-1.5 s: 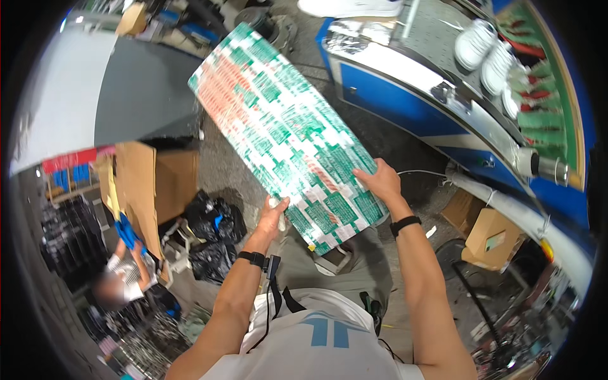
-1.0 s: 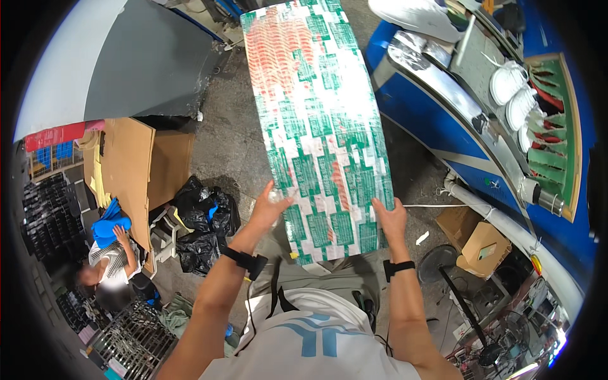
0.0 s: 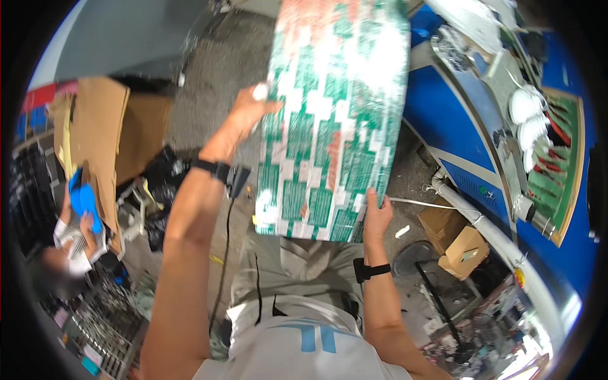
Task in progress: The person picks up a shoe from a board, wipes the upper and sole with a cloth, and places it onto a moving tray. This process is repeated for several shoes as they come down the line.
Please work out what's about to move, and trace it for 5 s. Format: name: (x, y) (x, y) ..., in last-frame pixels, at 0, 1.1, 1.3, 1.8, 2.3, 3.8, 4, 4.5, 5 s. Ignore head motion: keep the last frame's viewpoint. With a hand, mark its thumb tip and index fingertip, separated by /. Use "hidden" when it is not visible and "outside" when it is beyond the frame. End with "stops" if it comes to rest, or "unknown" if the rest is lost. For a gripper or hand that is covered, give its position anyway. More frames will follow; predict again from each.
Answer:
green, white and red taped board: (333, 114) (307, 73) (319, 60) (349, 10) outside outside outside (381, 4) outside
small tool wrapped in white cloth: (260, 93) (239, 210) (235, 211) (270, 93) (343, 139) (445, 119) (444, 0) (393, 86) (346, 110)
left hand: (283, 107)/(281, 92) (241, 194)/(245, 196) (247, 201)/(246, 197) (288, 88)/(284, 89) (352, 147)/(333, 124) (287, 65)/(280, 66) (272, 59)/(281, 71) (302, 6)/(289, 1) outside
right hand: (367, 193)/(369, 195) (350, 119)/(342, 125) (345, 130)/(343, 130) (374, 100)/(383, 100) (358, 161)/(356, 145) (431, 115)/(426, 117) outside (381, 85)/(386, 99) (337, 99)/(339, 121)

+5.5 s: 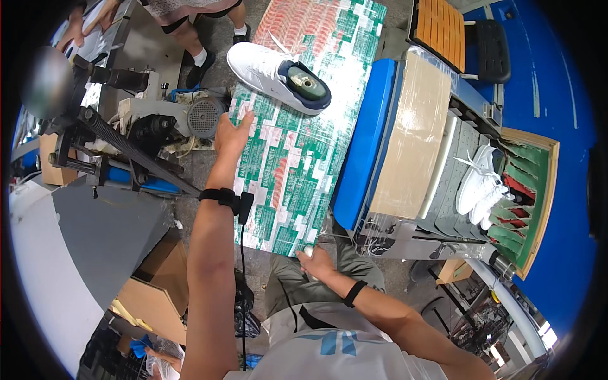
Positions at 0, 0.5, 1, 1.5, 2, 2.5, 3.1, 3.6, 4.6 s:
green, white and red taped board: (299, 128) (291, 114) stops
small tool wrapped in white cloth: (309, 252) (351, 290) (365, 299) (416, 280) (443, 257) (419, 276) (394, 216) (359, 251) (403, 227)
white sneaker: (278, 78) (260, 79) (249, 140) (376, 165) (412, 200) (395, 175) (404, 171) (406, 172) (412, 175)
left hand: (251, 114)/(233, 119) (250, 96)/(274, 58) (263, 143)/(239, 125) (397, 169)/(363, 149) (400, 261)/(395, 266) (390, 189)/(378, 158) (414, 136)/(402, 97) (411, 140)/(403, 100) (416, 142)/(399, 100)
right hand: (297, 251)/(303, 253) (347, 273)/(334, 279) (379, 282)/(351, 286) (432, 267)/(407, 262) (461, 239)/(433, 239) (438, 264)/(417, 250) (387, 210)/(415, 172) (351, 256)/(360, 215) (392, 228)/(416, 188)

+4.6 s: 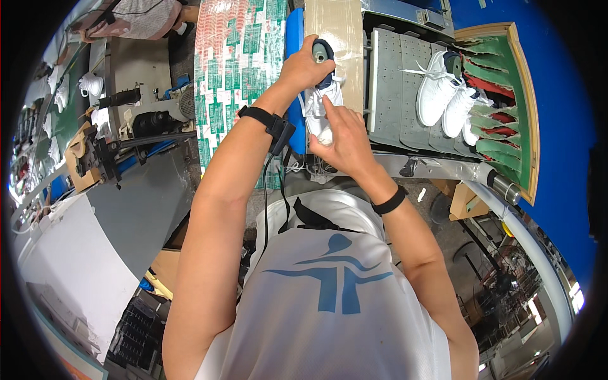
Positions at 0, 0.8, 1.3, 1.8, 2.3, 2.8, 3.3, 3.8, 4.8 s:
small tool wrapped in white cloth: (325, 137) (322, 154) (342, 158) (309, 140) (329, 140) (357, 138) (356, 185) (388, 196) (331, 152)
white sneaker: (321, 90) (320, 93) (321, 94) (323, 94) (322, 93) (320, 92) (231, 68) (236, 70) hidden
white sneaker: (436, 88) (436, 88) (436, 88) (436, 88) (436, 88) (436, 88) (436, 88) (432, 84) (326, 106)
left hand: (331, 64)/(312, 37) (330, 62)/(307, 37) (328, 61)/(306, 37) (330, 62)/(306, 37) (331, 61)/(308, 37) (342, 94)/(301, 64) (224, 78)/(216, 55) (436, 102)/(417, 73) (319, 96)/(303, 62)
right hand: (314, 139)/(328, 100) (312, 152)/(321, 114) (333, 152)/(343, 112) (300, 140)/(318, 104) (322, 143)/(335, 106) (343, 139)/(363, 112) (345, 184)/(362, 164) (376, 198)/(392, 178) (321, 152)/(334, 114)

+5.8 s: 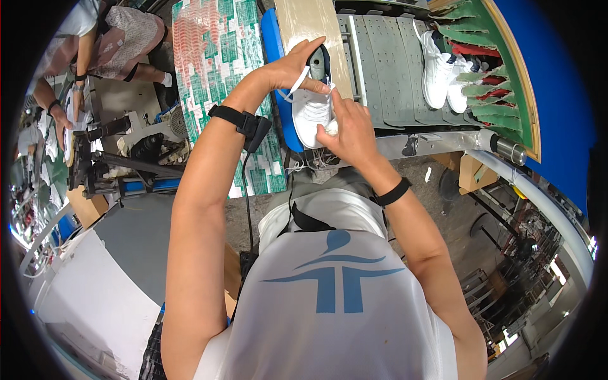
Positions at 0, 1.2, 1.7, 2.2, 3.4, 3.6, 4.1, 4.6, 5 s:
small tool wrapped in white cloth: (331, 127) (344, 145) (346, 143) (337, 159) (319, 145) (306, 131) (338, 176) (333, 183) (299, 153)
white sneaker: (313, 97) (321, 102) (322, 106) (320, 106) (315, 104) (317, 101) (321, 108) stops
left hand: (325, 87)/(324, 40) (325, 91)/(310, 64) (331, 75)/(332, 53) (328, 91)/(337, 63) (333, 89)/(339, 63) (331, 89)/(336, 62) (327, 90)/(335, 63) stops
right hand: (321, 129)/(335, 92) (334, 147)/(348, 110) (342, 144)/(348, 110) (325, 163)/(340, 121) (303, 144)/(316, 120) (297, 140)/(311, 115) (329, 177)/(338, 138) (322, 181)/(336, 143) (293, 157)/(309, 121)

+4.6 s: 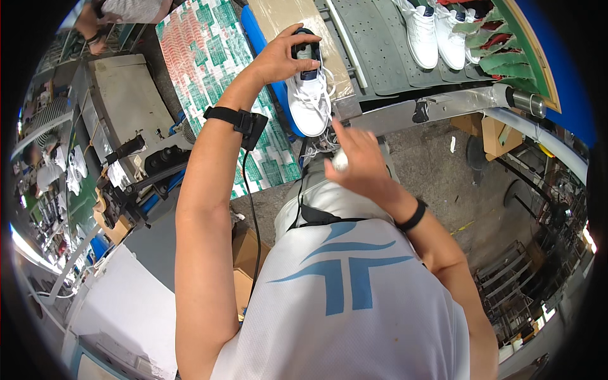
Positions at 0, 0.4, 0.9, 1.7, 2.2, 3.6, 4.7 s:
small tool wrapped in white cloth: (339, 161) (301, 136) (328, 140) (387, 144) (426, 144) (299, 170) (330, 145)
white sneaker: (308, 85) (310, 84) (308, 84) (252, 42) (243, 60) hidden hidden
white sneaker: (421, 31) (421, 31) (421, 31) (421, 31) (400, 31) (304, 90) (302, 92)
left hand: (318, 66)/(320, 40) (317, 66)/(320, 40) (318, 66)/(306, 33) (262, 51)/(246, 33) (400, 28)/(392, 26) (306, 73)/(291, 38) (309, 78)/(290, 38)
right hand: (329, 161)/(335, 119) (295, 141)/(305, 102) (320, 142)/(329, 103) (376, 147)/(385, 121) (417, 145)/(424, 125) (287, 169)/(285, 131) (319, 147)/(322, 105)

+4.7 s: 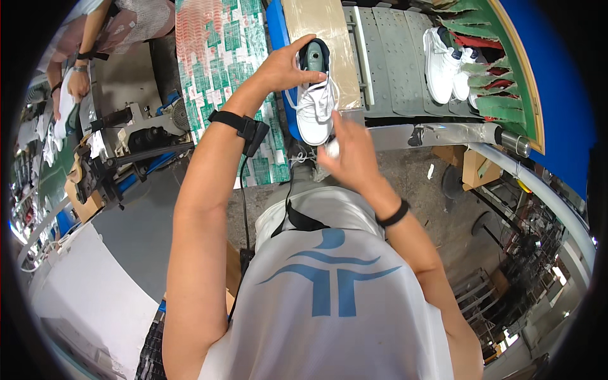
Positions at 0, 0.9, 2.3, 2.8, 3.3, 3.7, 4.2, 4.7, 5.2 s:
small tool wrapped in white cloth: (333, 149) (313, 138) (368, 157) (412, 163) (376, 154) (327, 144) (311, 136) (331, 127) (333, 146)
white sneaker: (314, 93) (314, 89) (232, 63) (226, 58) stops
white sneaker: (439, 66) (439, 66) (439, 66) (413, 62) (312, 90) (318, 96) (320, 91) (323, 101) (322, 104)
left hand: (324, 81)/(313, 38) (327, 79)/(314, 37) (230, 62)/(217, 44) (426, 70)/(405, 47) (327, 100)/(302, 75) (300, 99)/(294, 72) (325, 88)/(327, 49) (332, 92)/(335, 51) (328, 98)/(326, 56)
right hand: (321, 149)/(333, 110) (304, 141)/(315, 101) (359, 156)/(373, 132) (399, 166)/(409, 146) (366, 159)/(375, 133) (318, 145)/(326, 104) (296, 139)/(314, 104) (316, 137)/(320, 105) (319, 154)/(319, 118)

